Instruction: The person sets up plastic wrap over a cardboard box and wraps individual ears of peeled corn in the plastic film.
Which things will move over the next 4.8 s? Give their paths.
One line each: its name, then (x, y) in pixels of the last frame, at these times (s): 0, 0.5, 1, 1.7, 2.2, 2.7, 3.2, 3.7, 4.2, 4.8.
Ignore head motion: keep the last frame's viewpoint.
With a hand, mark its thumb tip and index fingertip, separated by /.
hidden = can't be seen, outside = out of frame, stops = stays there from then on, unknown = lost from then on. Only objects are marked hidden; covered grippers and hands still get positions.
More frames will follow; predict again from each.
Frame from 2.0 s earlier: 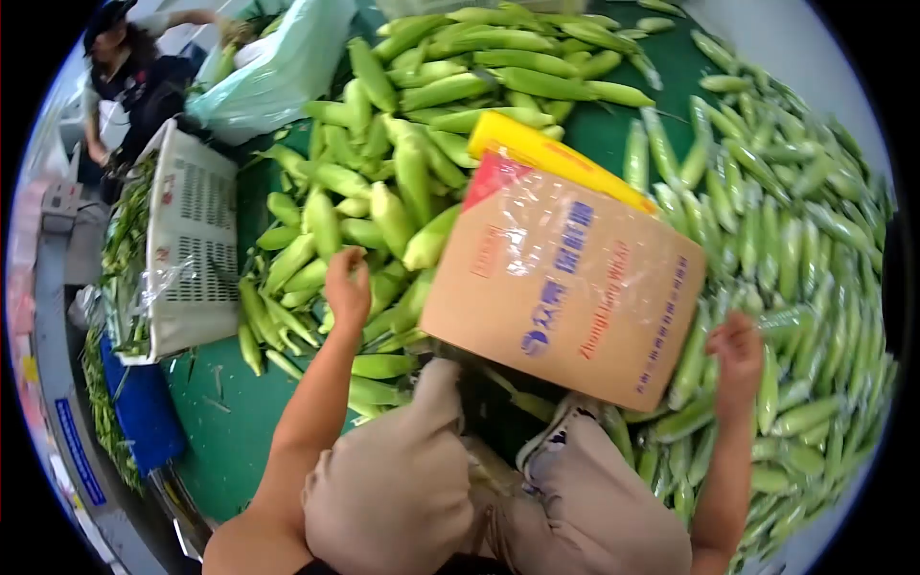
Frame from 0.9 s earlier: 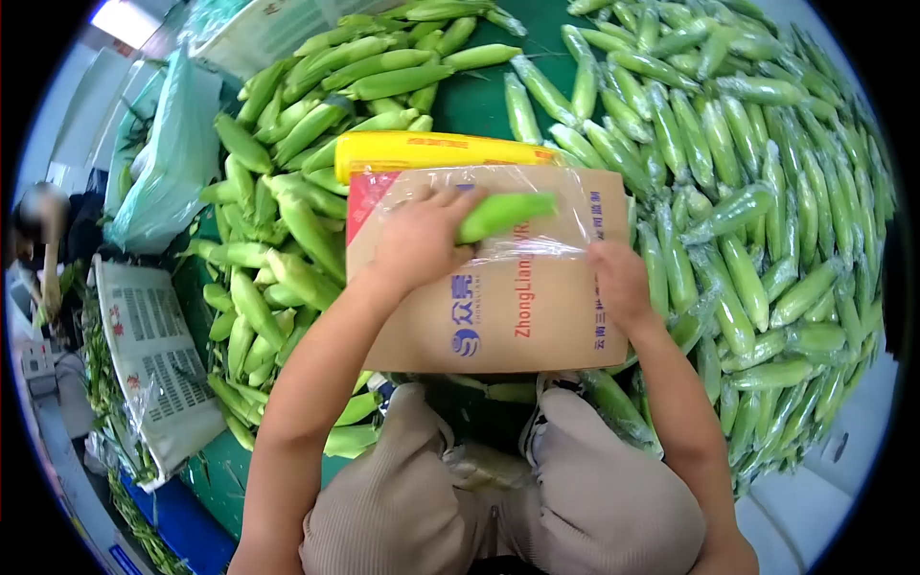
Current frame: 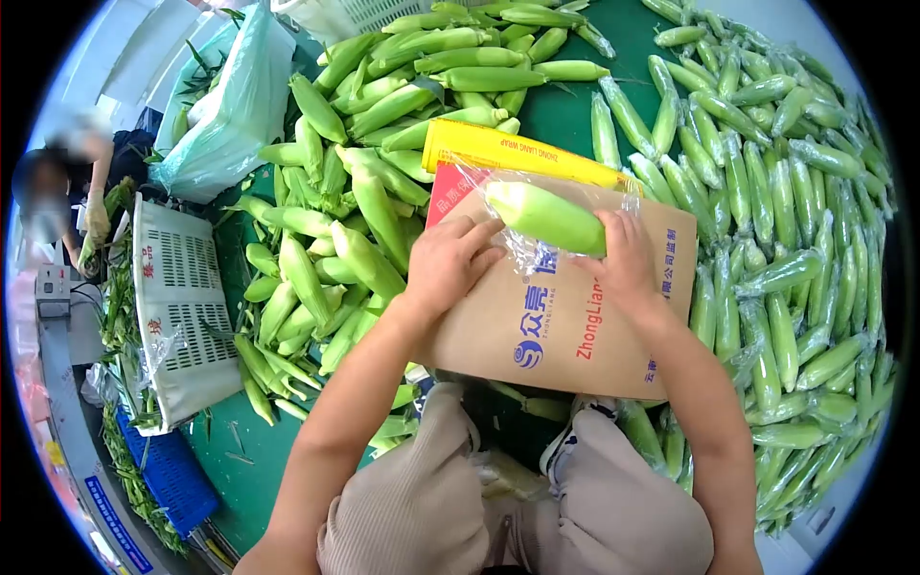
pale green ear of corn: (548, 217) (545, 220) (528, 261) (558, 259) (531, 259) (555, 292) (576, 329) (550, 429) (501, 434) (504, 368)
clear plastic wrap film: (548, 234) (541, 233) (536, 241) (544, 225) (542, 223) (567, 238) (564, 233) (556, 261) (549, 254) (549, 254)
left hand: (501, 260)/(491, 225) (482, 255)/(470, 254) (426, 287)/(431, 294) (575, 237)/(568, 179) (526, 300)/(554, 255) (528, 303)/(535, 274) (531, 359)/(557, 322) (499, 450)/(522, 429) (491, 458)/(532, 416) (458, 323)/(472, 291)
right hand: (572, 258)/(598, 213) (572, 261)/(595, 216) (578, 298)/(578, 254) (557, 288)/(570, 224) (568, 302)/(580, 250) (560, 322)/(575, 266) (552, 278)/(539, 226) (545, 289)/(537, 236) (539, 471)/(538, 412) (534, 430)/(529, 426)

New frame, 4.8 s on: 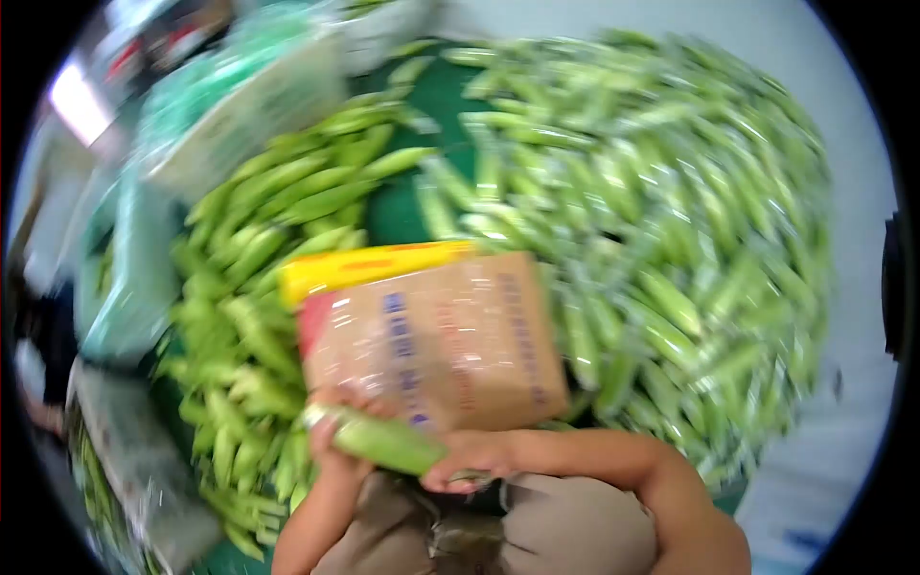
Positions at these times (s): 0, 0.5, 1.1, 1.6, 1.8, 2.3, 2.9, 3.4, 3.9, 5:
pale green ear of corn: (381, 441) (413, 465) hidden hidden hidden hidden hidden hidden hidden hidden
plump green ear of corn: (267, 392) (267, 392) (267, 392) (267, 392) (261, 386) (380, 366) (380, 360) (381, 353) stops
clear plastic wrap film: (402, 338) (402, 338) (402, 338) (402, 338) (402, 338) (416, 326) (407, 320) (393, 316) (378, 322) (385, 330)
left hand: (328, 420)/(335, 395) (358, 426)/(377, 423) (281, 394)/(284, 396) (300, 408)/(280, 411) (295, 392)/(269, 397) (399, 375)/(397, 324) (400, 371)/(402, 321) (406, 368)/(403, 316) (335, 398)/(314, 368) (311, 390)/(319, 383)
right hand: (426, 479)/(428, 477) (447, 498)/(413, 457) (753, 202)/(767, 180) (477, 405)/(470, 380) (475, 427)/(466, 401) (502, 359)/(484, 341) (461, 318)/(454, 310) (426, 367)/(410, 315) (440, 353)/(421, 311) (436, 359)/(418, 315)

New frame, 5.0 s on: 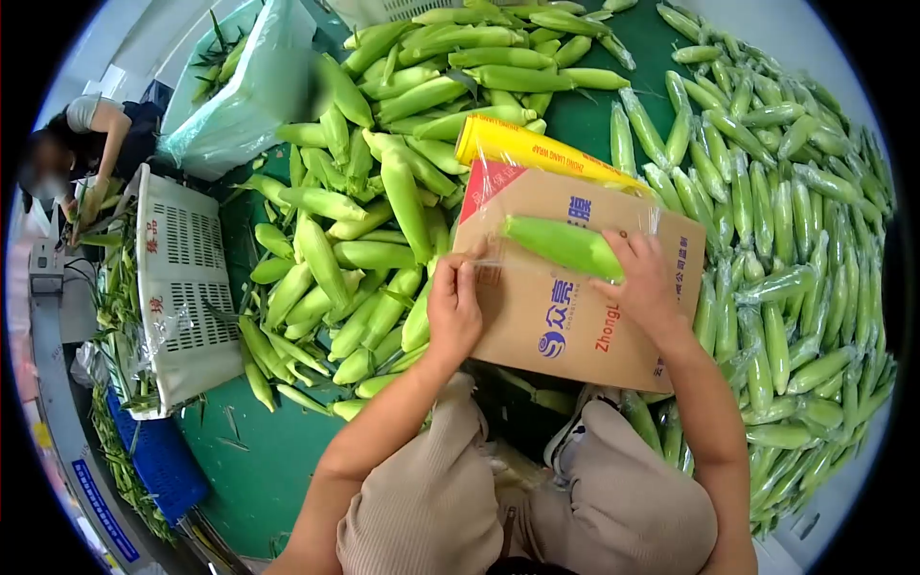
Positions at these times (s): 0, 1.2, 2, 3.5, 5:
plump green ear of corn: (565, 246) (583, 236) (597, 308) (852, 326) hidden
long green ear of corn: (405, 204) (405, 204) (405, 204) (405, 204) (561, 226)
clear plastic wrap film: (563, 230) (554, 201) (558, 235) (590, 243) (580, 229)
left hand: (463, 259)/(473, 255) (581, 225)/(588, 192) (566, 336)/(584, 294) (533, 277)/(536, 273) (486, 270)/(487, 242)
right hand: (599, 284)/(607, 233) (590, 271)/(601, 219) (579, 263)/(566, 218) (822, 306)/(819, 291) (602, 271)/(602, 220)

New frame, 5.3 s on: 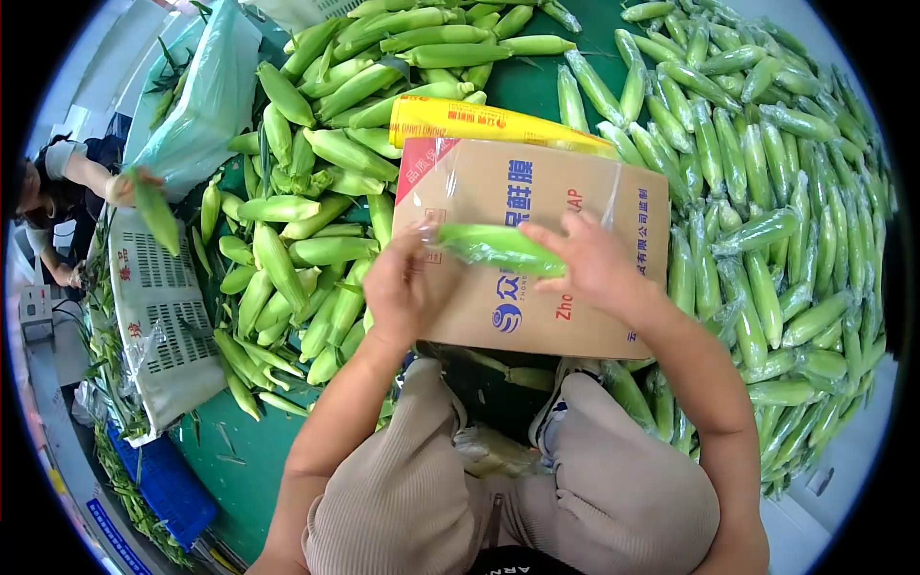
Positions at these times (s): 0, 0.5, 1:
long green ear of corn: (503, 249) (508, 174) (501, 253)
clear plastic wrap film: (517, 206) (518, 154) (586, 202)
left hand: (435, 253)/(428, 237) (499, 131)/(498, 86) (516, 268)/(534, 226)
right hand: (539, 292)/(524, 232) (532, 208)/(530, 151) (525, 201)/(511, 189)

